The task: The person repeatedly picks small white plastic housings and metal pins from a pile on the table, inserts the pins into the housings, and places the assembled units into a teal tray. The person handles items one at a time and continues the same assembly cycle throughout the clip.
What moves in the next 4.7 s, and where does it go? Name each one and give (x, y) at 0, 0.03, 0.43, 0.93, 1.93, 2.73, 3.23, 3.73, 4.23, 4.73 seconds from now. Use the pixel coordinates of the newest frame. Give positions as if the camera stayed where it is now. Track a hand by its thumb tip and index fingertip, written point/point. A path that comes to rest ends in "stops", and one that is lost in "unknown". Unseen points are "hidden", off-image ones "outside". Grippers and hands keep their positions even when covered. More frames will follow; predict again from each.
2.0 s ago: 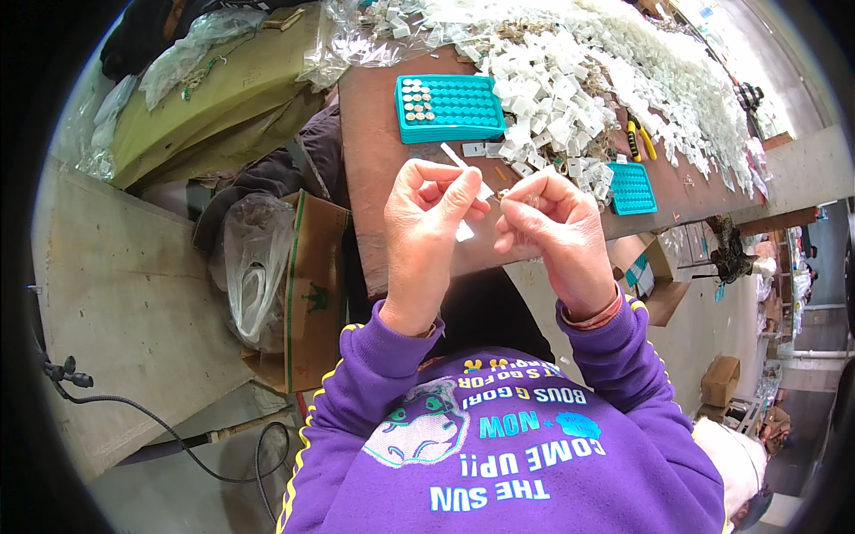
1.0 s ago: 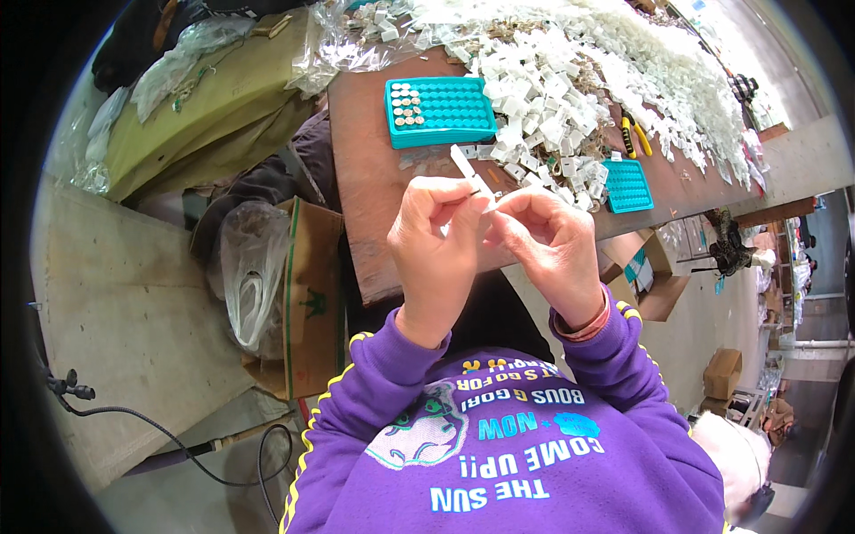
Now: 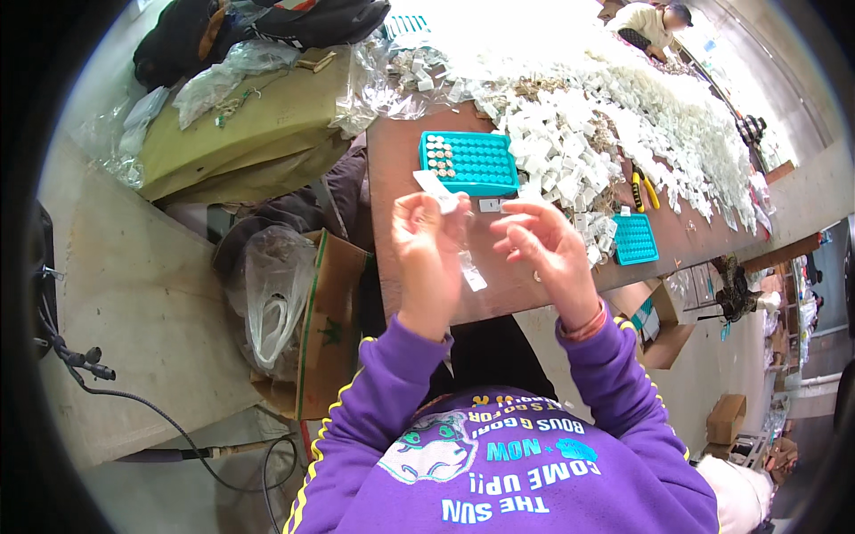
white plastic housing with hinged lid: (437, 192) (430, 186) (421, 185) (411, 190) (413, 187) (427, 183) (456, 181) (462, 184) (455, 189) (436, 185)
left hand: (429, 201)/(435, 198) (416, 193)/(421, 190) (409, 192)/(411, 189) (401, 196)/(407, 194) (403, 194)/(409, 191) (416, 190)/(419, 183) (441, 187)/(446, 184) (447, 197)/(454, 197) (441, 195)/(446, 195) (424, 189)/(429, 187)
right hand: (508, 228)/(505, 212) (510, 215)/(507, 197) (465, 139)/(463, 133) (429, 141)/(432, 135) (424, 143)/(418, 140) (440, 143)/(437, 136) (473, 194)/(472, 184) (483, 205)/(466, 198) (464, 204)/(458, 191) (461, 144)/(453, 137)

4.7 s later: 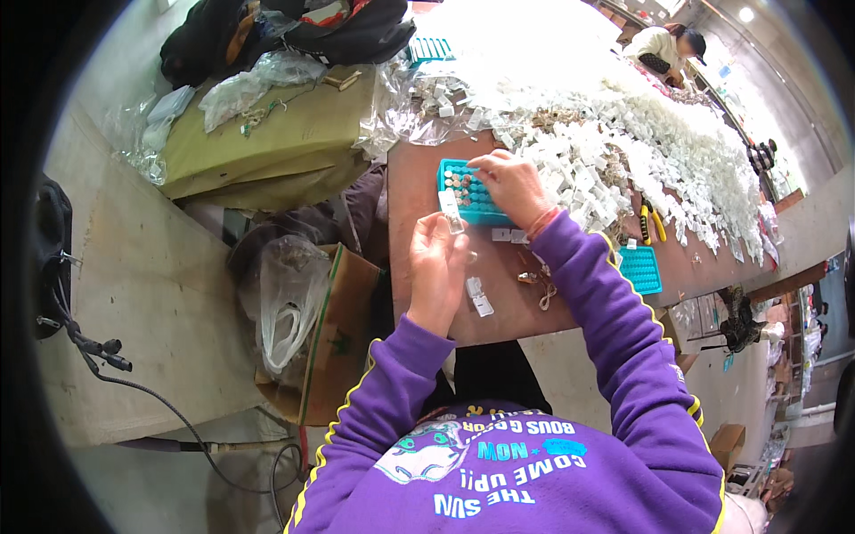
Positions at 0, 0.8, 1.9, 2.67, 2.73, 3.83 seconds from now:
white plastic housing with hinged lid: (452, 212) (456, 217) (491, 234) (498, 252) (500, 253) (467, 256)
small circuit piece with coiled wire: (469, 254) (465, 261) hidden (500, 278) (501, 279) hidden
left hand: (440, 216)/(445, 214) (446, 219)/(448, 219) (473, 226)/(486, 220) (480, 246)/(490, 238) (484, 249)/(491, 241) (450, 259)/(460, 251)
right hand: (477, 173)/(471, 165) (469, 223)/(476, 219) (496, 212)/(486, 205) (504, 266)/(494, 236) (506, 267)/(496, 237) (513, 272)/(516, 245)

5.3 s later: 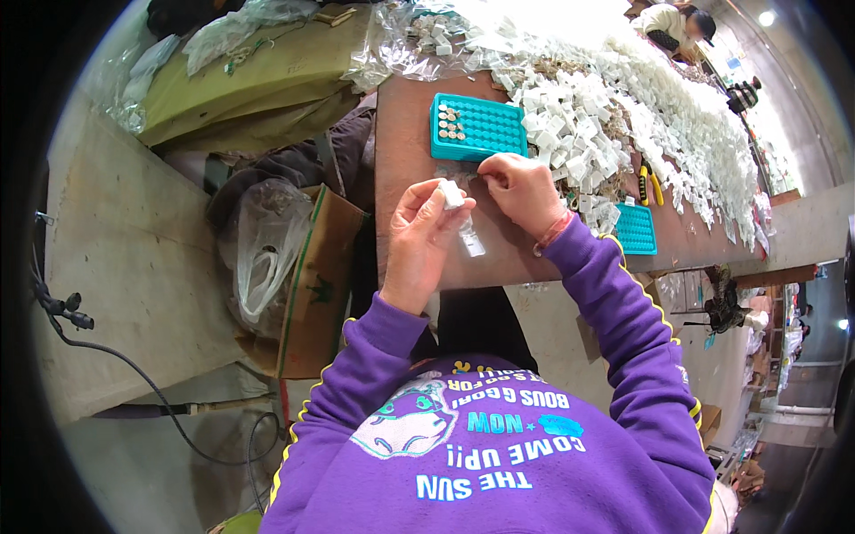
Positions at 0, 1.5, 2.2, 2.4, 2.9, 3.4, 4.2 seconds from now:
white plastic housing with hinged lid: (452, 195) (467, 210) (467, 212) (467, 209) (470, 213) (484, 224) hidden
left hand: (431, 195)/(440, 183) (454, 204)/(466, 195) (454, 203)/(464, 198) (453, 204)/(464, 199) (455, 206)/(465, 201) (476, 211)/(479, 203) (509, 69)/(505, 66)
right hand: (489, 177)/(485, 171) (479, 215)/(483, 211) (479, 208)/(484, 204) (481, 210)/(484, 202) (484, 220)/(488, 209) (529, 219)/(535, 208) (580, 258)/(583, 252)

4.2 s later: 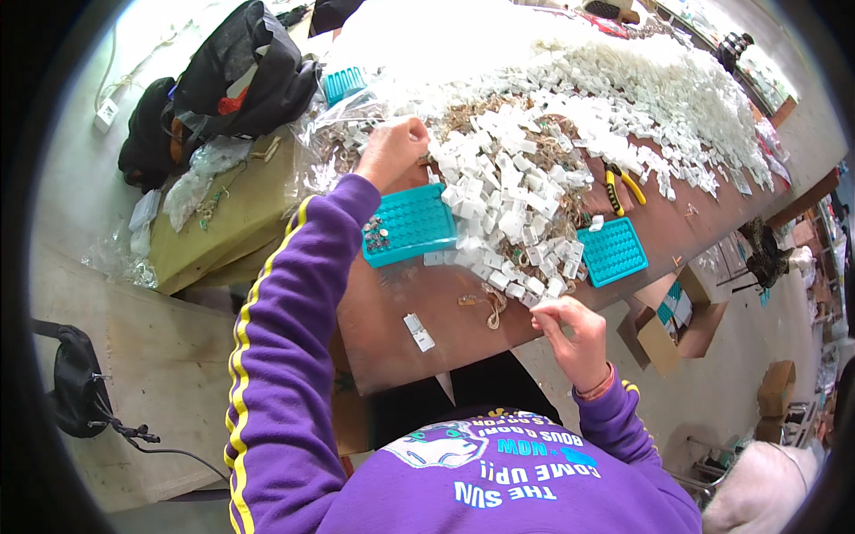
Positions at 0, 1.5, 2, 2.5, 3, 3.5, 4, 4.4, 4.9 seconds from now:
white plastic housing with hinged lid: (418, 332) (445, 306) (419, 315) (387, 326) (404, 334) (415, 333) (415, 327) (411, 326) (416, 331)
small circuit piece with coiled wire: hidden (556, 116) (527, 212) (450, 309) (457, 324) (474, 332) (476, 333) (462, 311) (474, 332)
left hand: (425, 139)/(422, 137) (452, 301)/(454, 291) (441, 274)/(453, 246) (407, 305)/(427, 281) (444, 316)/(450, 301) (464, 321)/(465, 307) (459, 316)/(464, 303) (453, 313)/(454, 301) (424, 322)/(433, 296)
right hand: (537, 317)/(537, 311) (568, 100)/(561, 93) (551, 205)/(535, 192) (489, 305)/(469, 293) (466, 330)/(459, 333) (471, 333)/(471, 345) (471, 312)/(467, 324) (472, 311)/(471, 307) (467, 309)/(463, 303)

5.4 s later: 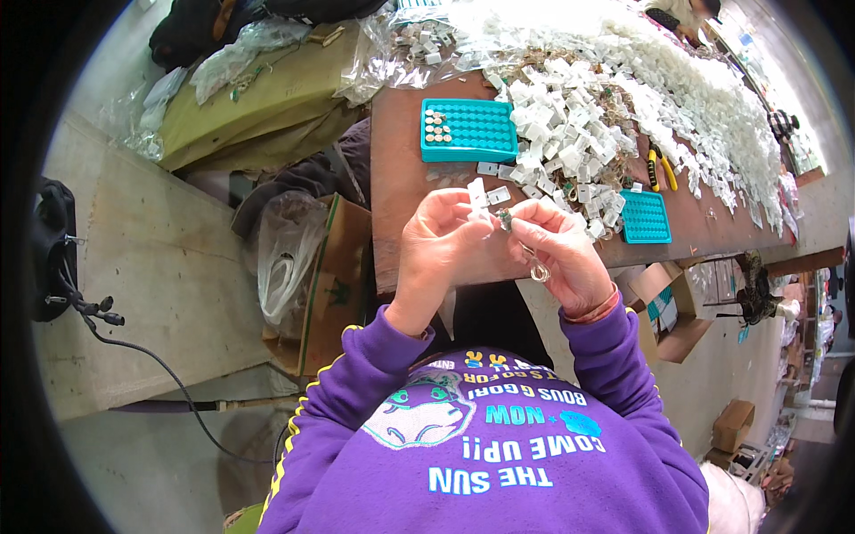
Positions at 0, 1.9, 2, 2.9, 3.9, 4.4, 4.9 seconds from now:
white plastic housing with hinged lid: (480, 204) (492, 201) (491, 200) (474, 199) (441, 153) (420, 156) (419, 157)
small circuit piece with coiled wire: (524, 247) hidden hidden (488, 257) hidden hidden hidden
left hand: (482, 222)/(475, 202) (487, 214)/(478, 209) (485, 214)/(476, 209) (462, 203)/(461, 207) (435, 159)/(438, 157) (413, 162)/(416, 158) (411, 163)/(415, 160)
right hand: (521, 222)/(512, 220) (503, 239)/(506, 233) (501, 239)/(504, 237) (490, 231)/(483, 234) (455, 193)/(455, 184) (479, 133)/(477, 125) (443, 122)/(444, 123)

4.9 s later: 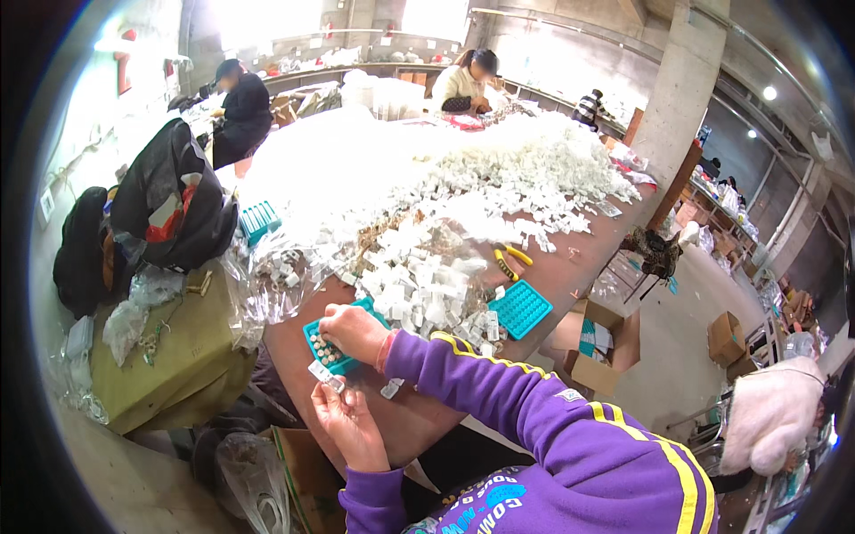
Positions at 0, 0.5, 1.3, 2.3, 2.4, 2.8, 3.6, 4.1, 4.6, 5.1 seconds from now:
white plastic housing with hinged lid: (327, 376) (328, 375) (333, 366) (337, 365) (338, 364) (342, 363) (344, 362) (341, 364) (343, 366) (338, 370)
left hand: (324, 384)/(325, 380) (324, 383)/(326, 379) (328, 380)/(329, 372) (330, 376)/(334, 372) (332, 375)/(334, 372) (334, 374)/(339, 369) (338, 376)/(341, 367) (345, 376)/(340, 372) (345, 377)/(342, 373) (331, 380)/(338, 373)
right hand: (328, 335)/(329, 334) (332, 333)/(329, 328) (339, 327)/(339, 324) (344, 343)/(343, 340) (353, 357)/(350, 354) (351, 355)/(350, 352) (368, 363)/(367, 356) (370, 384)/(366, 379) (368, 388)/(366, 381) (370, 381)/(364, 374)

